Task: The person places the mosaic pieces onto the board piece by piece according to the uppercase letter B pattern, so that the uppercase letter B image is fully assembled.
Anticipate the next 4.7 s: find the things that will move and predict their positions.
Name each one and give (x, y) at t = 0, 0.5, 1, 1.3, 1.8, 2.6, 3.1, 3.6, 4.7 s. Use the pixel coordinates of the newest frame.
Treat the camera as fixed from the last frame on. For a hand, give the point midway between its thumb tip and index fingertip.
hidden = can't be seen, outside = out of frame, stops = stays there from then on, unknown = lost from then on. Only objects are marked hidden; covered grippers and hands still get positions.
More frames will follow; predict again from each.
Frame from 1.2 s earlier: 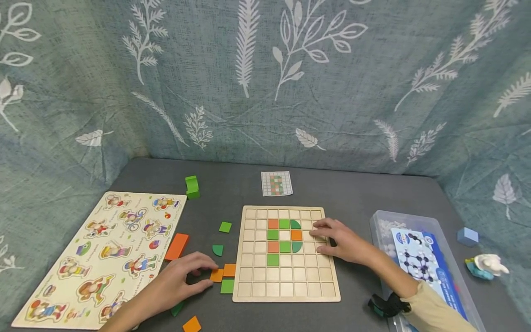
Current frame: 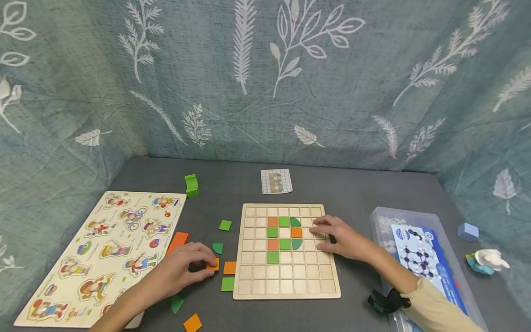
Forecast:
orange square tile: (213, 265) (262, 269) (275, 271) stops
light green square tile: (225, 225) (225, 225) (225, 225) (225, 225) (225, 225) (226, 225) (225, 225) (225, 226) (270, 284)
left hand: (210, 269) (254, 272) (265, 274) (266, 275) (240, 264) (217, 214) (219, 223) (220, 224) (264, 281)

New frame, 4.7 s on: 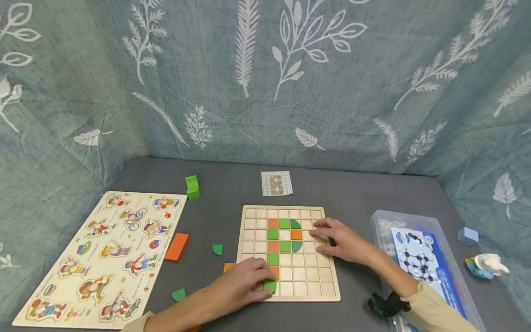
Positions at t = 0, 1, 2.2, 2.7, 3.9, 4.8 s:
orange square tile: (195, 328) (195, 328) (195, 328) (191, 325) (249, 295) (287, 289)
left hand: (264, 283) (267, 290) (190, 275) (186, 318) (237, 299) (277, 289)

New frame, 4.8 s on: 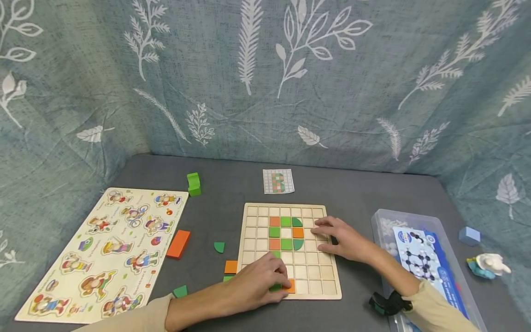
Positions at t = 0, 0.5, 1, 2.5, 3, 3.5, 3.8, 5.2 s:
orange square tile: (231, 267) (231, 266) (231, 267) (225, 254) (277, 254) (288, 258) stops
left hand: (278, 287) (225, 262) (219, 266) (216, 257) (266, 257) (277, 260) (277, 259) (214, 248)

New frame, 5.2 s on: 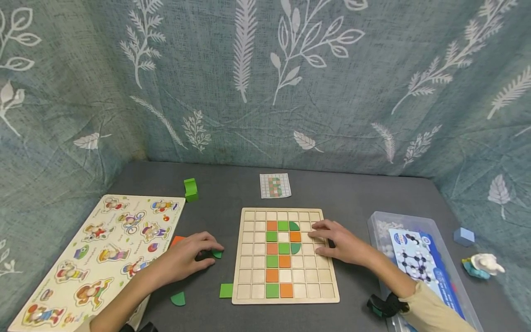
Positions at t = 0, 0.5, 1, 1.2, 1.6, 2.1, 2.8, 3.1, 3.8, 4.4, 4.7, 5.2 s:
dark green quarter-circle tile: (217, 255) (219, 255) (221, 255) (222, 255) (227, 249) (251, 246) (299, 262) stops
left hand: (211, 253) (214, 253) (216, 254) (217, 253) (223, 248) (248, 245) (291, 263) (291, 266) (291, 263) (286, 266) (244, 257) (217, 283)

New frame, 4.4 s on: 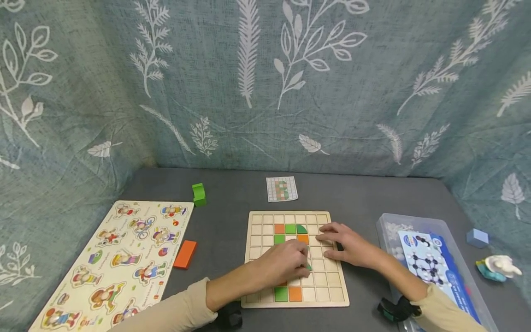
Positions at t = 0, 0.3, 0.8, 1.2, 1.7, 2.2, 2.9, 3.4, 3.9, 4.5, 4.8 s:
light green square tile: (235, 295) (235, 295) (235, 295) (236, 294) (235, 295) (248, 278) (307, 280) stops
left hand: (293, 268) (252, 260) (226, 285) (228, 292) (227, 295) (242, 282) (295, 280) (277, 279) (192, 289) (185, 301) (188, 303)

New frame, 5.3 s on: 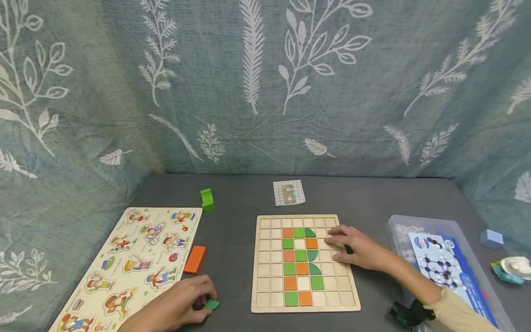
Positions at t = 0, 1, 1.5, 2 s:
dark green quarter-circle tile: (212, 304) (316, 289) (319, 292) hidden
left hand: (207, 302) (307, 288) (311, 290) unknown

